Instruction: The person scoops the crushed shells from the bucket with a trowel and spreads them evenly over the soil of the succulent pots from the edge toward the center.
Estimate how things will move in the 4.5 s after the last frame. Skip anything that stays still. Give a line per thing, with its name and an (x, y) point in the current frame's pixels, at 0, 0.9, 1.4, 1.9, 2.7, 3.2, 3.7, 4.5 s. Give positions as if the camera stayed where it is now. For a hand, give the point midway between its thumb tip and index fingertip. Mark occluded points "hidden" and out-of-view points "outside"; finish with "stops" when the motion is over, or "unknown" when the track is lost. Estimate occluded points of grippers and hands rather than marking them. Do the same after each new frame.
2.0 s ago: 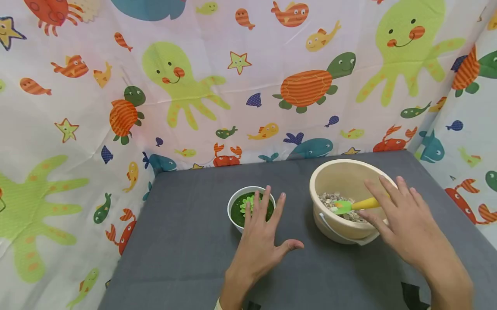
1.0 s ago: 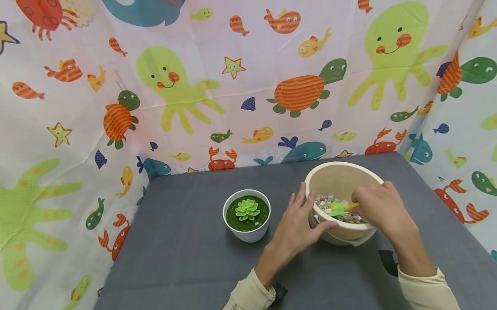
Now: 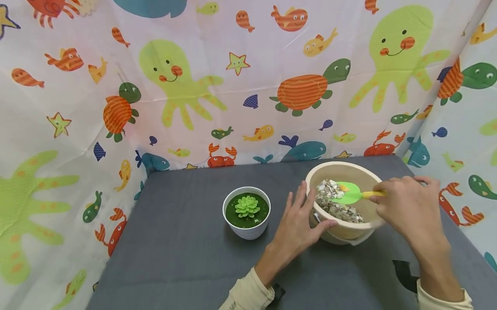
green trowel with yellow handle: (363, 195) (353, 186) (310, 195) (282, 200) (261, 205) (257, 203) (251, 198) (253, 197)
left hand: (325, 204) (284, 199) (241, 200) (236, 207) (236, 206) (237, 208) stops
right hand: (374, 196) (366, 186) (321, 193) (290, 196) (267, 202) (265, 197) (260, 192) (262, 191)

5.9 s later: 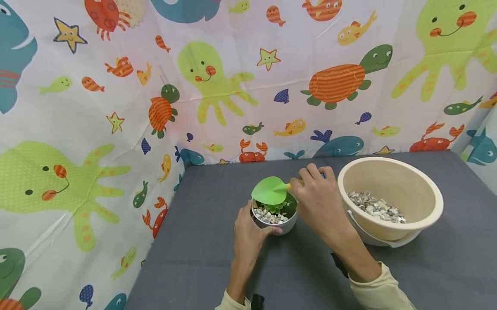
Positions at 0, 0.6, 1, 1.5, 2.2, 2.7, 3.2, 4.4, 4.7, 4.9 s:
green trowel with yellow handle: (287, 187) (349, 168) (431, 182) (395, 189) (388, 197) (394, 198) (415, 193) (411, 191) (397, 190) (389, 190)
left hand: (268, 213) (271, 217) (299, 199) (363, 198) (364, 202) (365, 202) (364, 202) (349, 196) (339, 195) unknown
right hand: (301, 185) (364, 165) (446, 185) (403, 193) (392, 195) (403, 197) (426, 192) (427, 188) (413, 187) (406, 186)

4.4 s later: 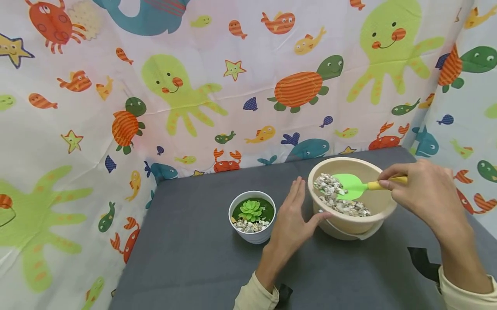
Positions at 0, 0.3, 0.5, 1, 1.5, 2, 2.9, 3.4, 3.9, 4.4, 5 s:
green trowel with yellow handle: (368, 186) (357, 187) (350, 187) (334, 186) (320, 188) (307, 188) (293, 189) (288, 189) (275, 196) (263, 198) (250, 198)
right hand: (381, 182) (369, 183) (364, 182) (345, 182) (330, 183) (316, 182) (305, 185) (297, 185) (284, 191) (269, 193) (259, 193)

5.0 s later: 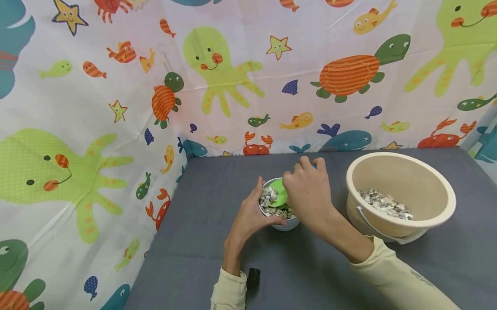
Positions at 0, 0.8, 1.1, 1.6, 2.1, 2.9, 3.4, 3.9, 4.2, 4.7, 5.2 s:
green trowel with yellow handle: (285, 188) (276, 188) (275, 188) (284, 188) (278, 186) (290, 186) (330, 175) (454, 184) (417, 188) (408, 200) (407, 194)
small white pot with green succulent: (281, 206) (278, 207) (278, 208) (280, 209) (280, 210) (283, 209) (287, 209) (291, 211) stops
left hand: (275, 197) (274, 198) (275, 199) (275, 200) (282, 204) (276, 208) (276, 215) (300, 206) (360, 197) (375, 199) (376, 199)
right hand: (295, 183) (287, 185) (286, 185) (291, 182) (289, 182) (305, 186) (347, 172) (465, 182) (433, 189) (417, 195) (414, 193)

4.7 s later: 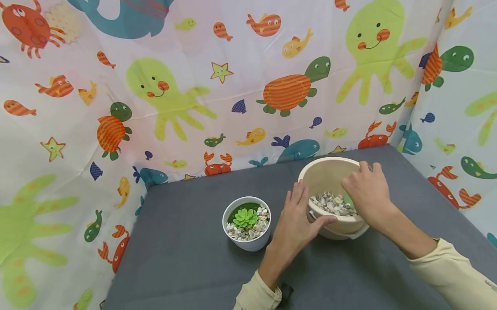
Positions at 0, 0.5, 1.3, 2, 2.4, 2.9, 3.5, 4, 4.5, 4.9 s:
green trowel with yellow handle: (349, 196) (347, 191) (346, 194) (363, 188) (366, 188) (366, 187) (351, 188) (341, 189) (333, 190) (325, 190)
left hand: (321, 200) (321, 200) (321, 201) (320, 201) (319, 201) (309, 198) (293, 197) (285, 198) (280, 199) (275, 199)
right hand: (354, 191) (352, 189) (354, 188) (376, 185) (382, 183) (383, 181) (368, 182) (357, 182) (347, 183) (339, 183)

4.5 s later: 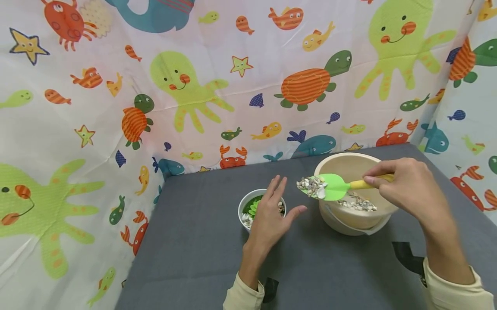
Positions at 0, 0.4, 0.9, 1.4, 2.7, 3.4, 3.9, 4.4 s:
green trowel with yellow handle: (351, 185) (343, 185) (336, 186) (331, 188) (317, 188) (309, 189) (297, 191) (279, 194)
left hand: (296, 192) (292, 191) (286, 192) (281, 193) (269, 196) (264, 199) (257, 202) (251, 200)
right hand: (366, 178) (358, 178) (351, 180) (345, 180) (329, 181) (319, 181) (307, 184) (287, 186)

